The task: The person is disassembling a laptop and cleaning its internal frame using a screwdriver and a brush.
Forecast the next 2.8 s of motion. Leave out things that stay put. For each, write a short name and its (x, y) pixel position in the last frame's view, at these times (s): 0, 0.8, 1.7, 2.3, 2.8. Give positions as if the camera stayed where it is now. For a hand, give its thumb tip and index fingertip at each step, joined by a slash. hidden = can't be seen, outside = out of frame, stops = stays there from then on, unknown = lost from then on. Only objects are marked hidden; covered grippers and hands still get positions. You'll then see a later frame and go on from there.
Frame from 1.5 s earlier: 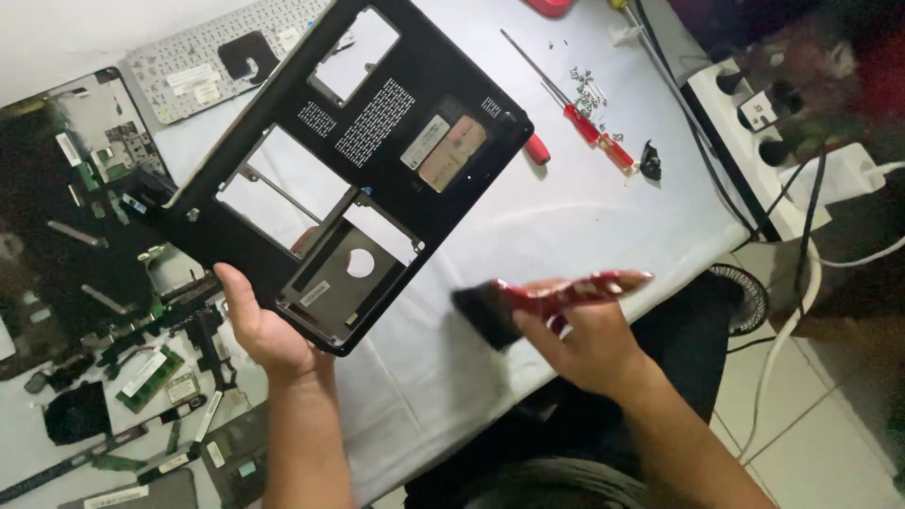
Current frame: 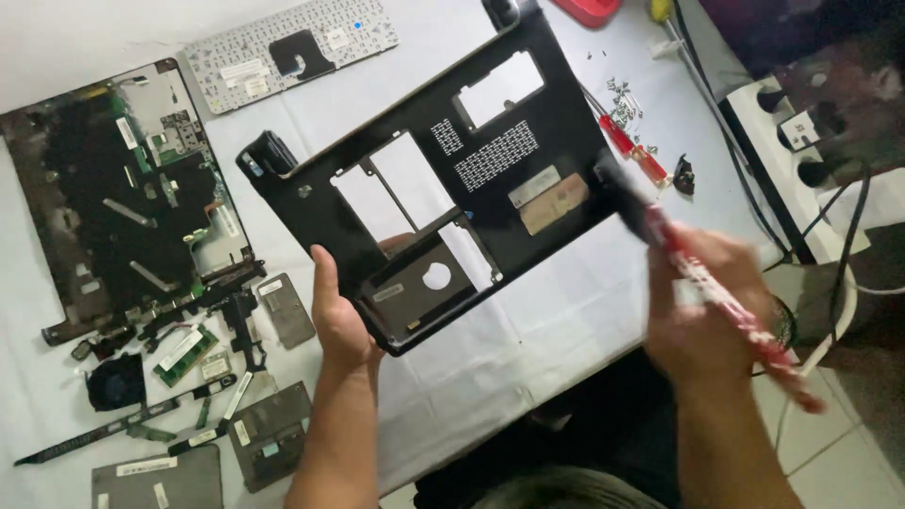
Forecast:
black laptop bottom case: (431, 184) (460, 192) (445, 287) (426, 258) (450, 265)
red-handled paintbrush: (693, 269) (716, 229) (582, 431) (650, 331) (649, 278)
left hand: (315, 250)/(410, 245) (323, 248)/(412, 253) (304, 266)/(404, 201) (380, 298)/(412, 206) (391, 309)/(438, 227)
right hand: (653, 244)/(676, 230) (693, 241)/(703, 231) (550, 371)/(564, 367) (598, 301)/(617, 289) (592, 261)/(602, 250)

